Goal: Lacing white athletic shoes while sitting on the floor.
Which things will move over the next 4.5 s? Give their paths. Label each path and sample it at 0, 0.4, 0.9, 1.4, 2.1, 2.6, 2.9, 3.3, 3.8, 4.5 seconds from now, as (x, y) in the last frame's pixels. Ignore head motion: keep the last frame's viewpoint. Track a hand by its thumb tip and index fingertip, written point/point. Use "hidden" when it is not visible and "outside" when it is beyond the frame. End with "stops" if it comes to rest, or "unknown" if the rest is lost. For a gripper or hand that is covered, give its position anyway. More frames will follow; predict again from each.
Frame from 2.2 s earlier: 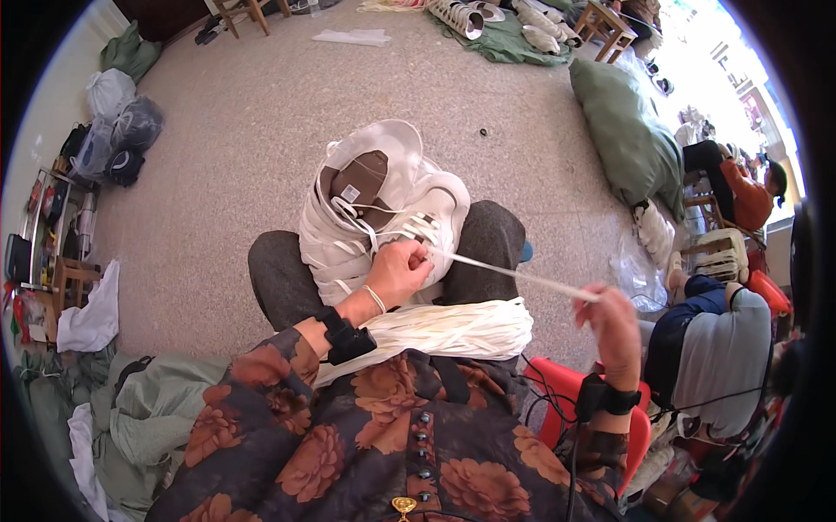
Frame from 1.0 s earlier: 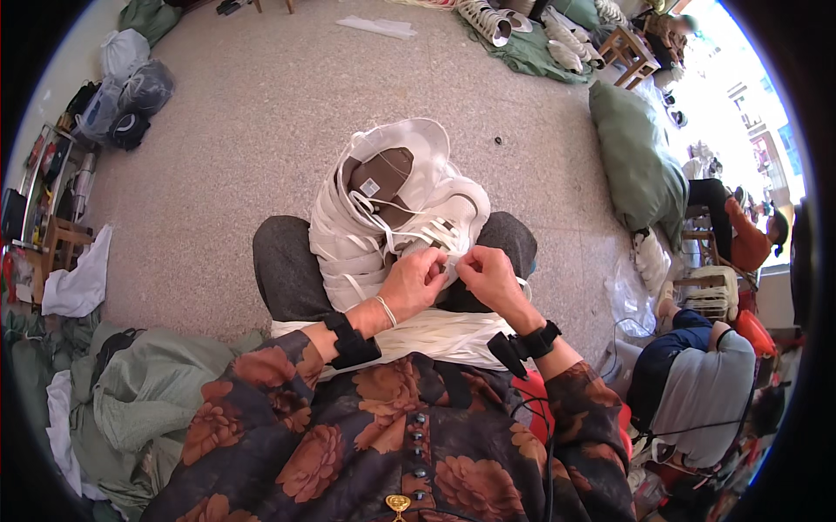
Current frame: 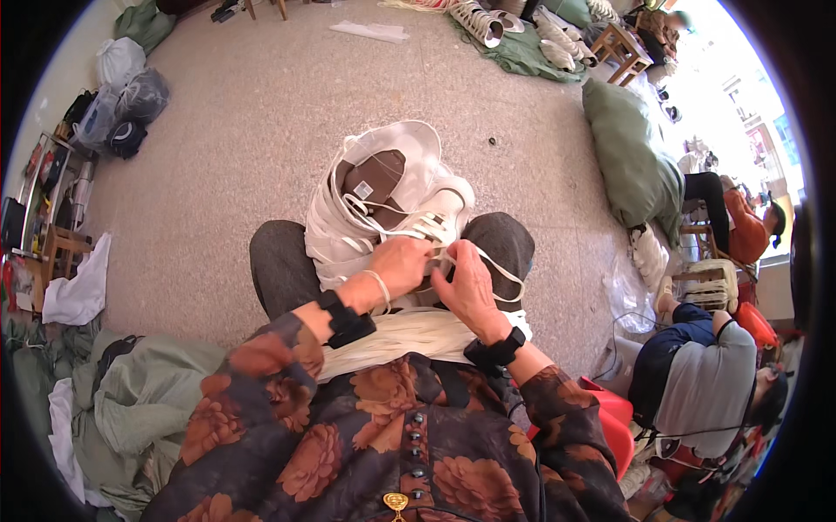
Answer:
left hand: (424, 252)/(424, 250) (397, 263)/(395, 263) (371, 215)/(373, 225) (396, 241)/(395, 229) (383, 222)/(389, 221) (404, 225)/(401, 223) (410, 220)/(408, 217) (412, 215)/(409, 213) (408, 217)/(405, 219) (412, 240)/(406, 228)
right hand: (438, 270)/(457, 251) (463, 241)/(468, 231) (445, 264)/(461, 258) (444, 263)/(458, 248) (494, 218)/(486, 221) (533, 226)/(524, 227) (525, 228)/(516, 229) (524, 230)/(517, 228) (510, 227)/(505, 222) (440, 255)/(433, 246)

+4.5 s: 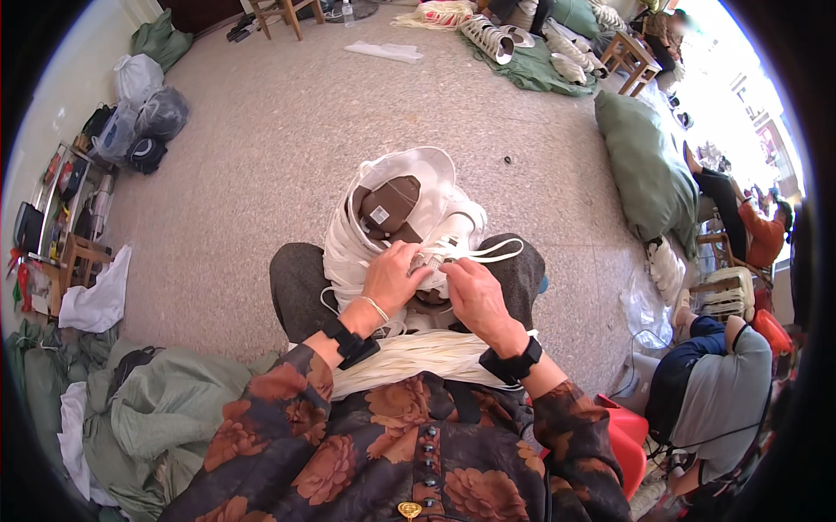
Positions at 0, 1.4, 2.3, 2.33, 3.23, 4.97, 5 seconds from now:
white shoelace: (455, 254) (448, 260) (465, 270) (466, 270) (456, 272) (441, 272) (440, 272)
left hand: (425, 263)/(419, 251) (429, 245)/(423, 241) (449, 284)/(450, 275) (450, 283)/(450, 274) (396, 266)/(400, 261) (431, 248)/(439, 241) (419, 237)/(426, 230)
right hand: (453, 278)/(446, 269) (479, 292)/(480, 283) (505, 300)/(502, 309) (509, 297)/(505, 308) (572, 284)/(565, 284) (489, 293)/(491, 294) (485, 293)/(486, 293)

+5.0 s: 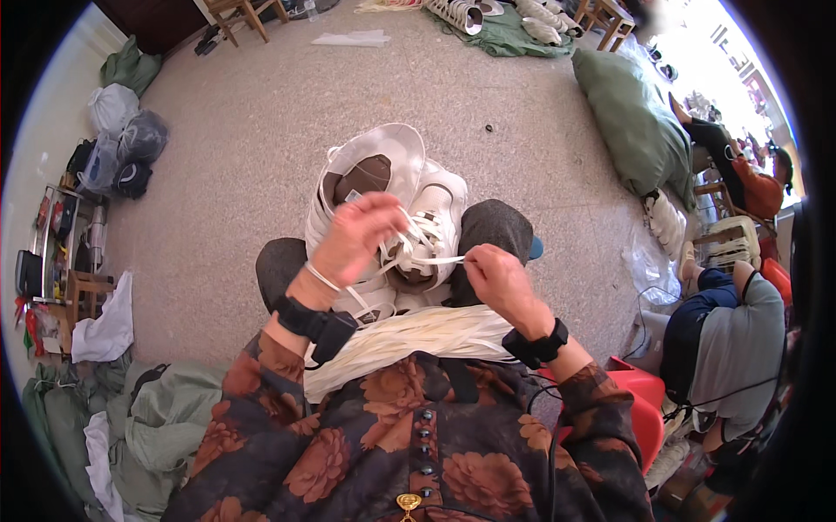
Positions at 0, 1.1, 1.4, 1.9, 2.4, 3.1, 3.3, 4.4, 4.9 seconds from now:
left hand: (391, 215)/(398, 208) (436, 263)/(441, 259) (439, 261)/(442, 256) (385, 271)/(380, 272) (395, 282)/(390, 281) (393, 256)/(388, 255) (412, 243)/(412, 240) (412, 274)/(413, 266) (409, 274)/(405, 273)
right hand: (472, 264)/(473, 264) (454, 260)/(458, 262) (459, 256)/(462, 257) (446, 268)/(450, 249) (441, 254)/(445, 253) (448, 290)/(444, 285) (445, 288)/(440, 283) (471, 234)/(472, 229) (482, 229)/(483, 223)

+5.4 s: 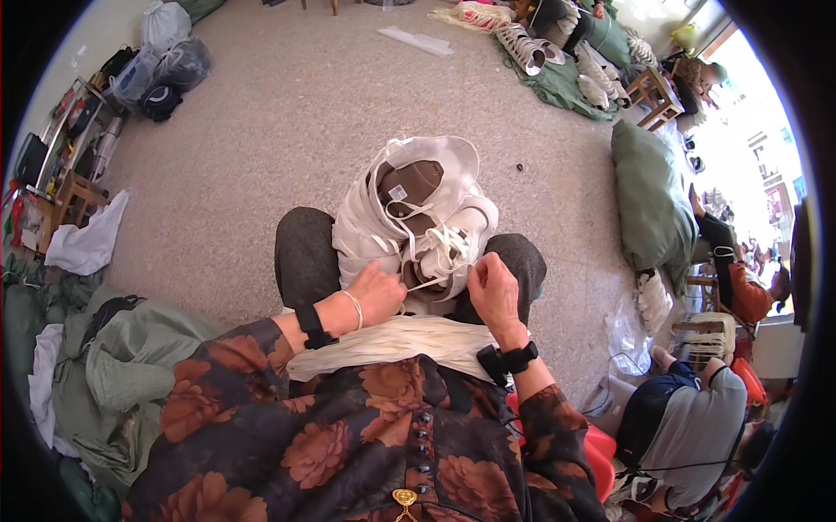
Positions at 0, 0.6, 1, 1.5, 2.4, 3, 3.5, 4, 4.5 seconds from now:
left hand: (393, 299)/(391, 296) (361, 312)/(359, 309) (350, 308)/(349, 304) (446, 248)/(452, 246) (327, 193)/(331, 193) (427, 236)/(425, 236) (423, 251)/(421, 247) (427, 253)/(422, 249) (434, 253)/(426, 245)
right hand: (473, 269)/(481, 269) (457, 288)/(465, 284) (454, 281)/(463, 278) (457, 287)/(465, 283) (482, 257)/(486, 259) (447, 271)/(444, 258) (444, 261)/(434, 250) (436, 260)/(439, 267) (492, 326)/(492, 328)

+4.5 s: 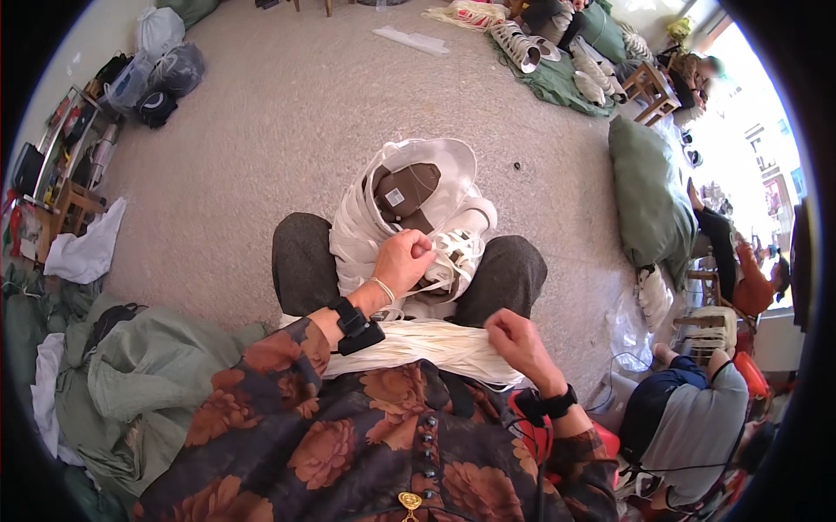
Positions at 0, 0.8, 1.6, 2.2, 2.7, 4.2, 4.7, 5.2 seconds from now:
white laced shoe upper: (456, 253) (457, 252) (460, 250) (465, 246) (467, 251) (496, 248) (482, 245) (469, 247)
white shoelace: (448, 253) (441, 249) (443, 250) (437, 237) (449, 263) (446, 254) (447, 243) (425, 241)
stack of laced shoe uppers: (379, 219) (379, 219) (379, 219) (379, 219) (379, 219) (379, 219) (379, 219) (389, 238)
left hand: (434, 256)/(426, 248) (416, 226)/(418, 220) (428, 233)/(423, 231) (421, 220)/(417, 220) (431, 249)/(428, 246) (429, 244)/(425, 238) (418, 236)/(418, 231) (414, 213)/(409, 205)
right hand: (494, 329)/(494, 331) (458, 291)/(458, 288) (459, 295)/(457, 288) (445, 265)/(444, 261) (496, 328)/(497, 326) (460, 282)/(465, 277) (462, 298)/(469, 285) (466, 265)/(454, 260)

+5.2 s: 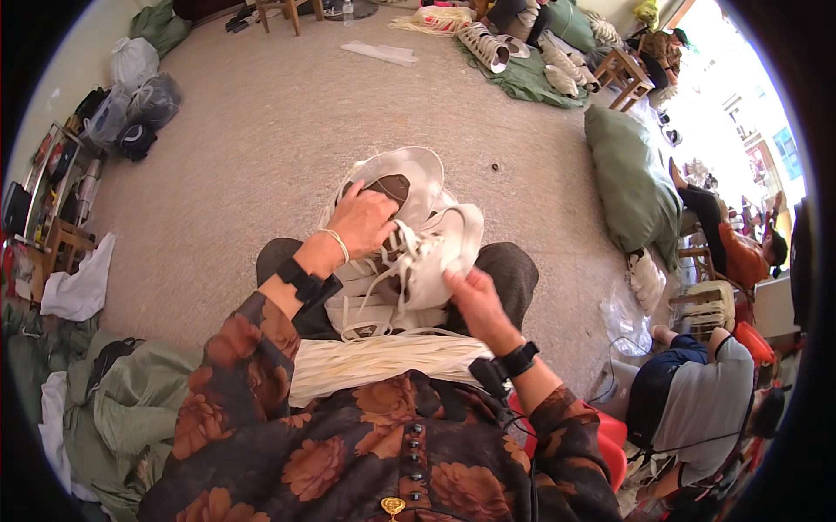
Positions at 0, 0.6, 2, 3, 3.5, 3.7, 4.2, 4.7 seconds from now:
white laced shoe upper: (438, 258) (413, 201) (392, 184) stops
white shoelace: (405, 253) (377, 195) hidden hidden hidden hidden hidden hidden
stack of laced shoe uppers: (368, 254) (351, 248) (342, 253) stops
white unlaced shoe upper: hidden (438, 268) (479, 204) (438, 239) (444, 243) (437, 238) stops
left hand: (391, 227)/(386, 220) (369, 281)/(371, 266) (449, 237)/(421, 248) (418, 274)/(402, 234) (413, 265)/(413, 241) (404, 289)/(408, 270) (428, 229)/(428, 233) (397, 214)/(399, 184)
right hand: (447, 273)/(435, 269) (415, 176)/(406, 183) (494, 241)/(485, 221) (446, 288)/(476, 247) (437, 295)/(475, 253) (437, 296)/(475, 251) (440, 301)/(470, 251) (446, 294)/(472, 257)

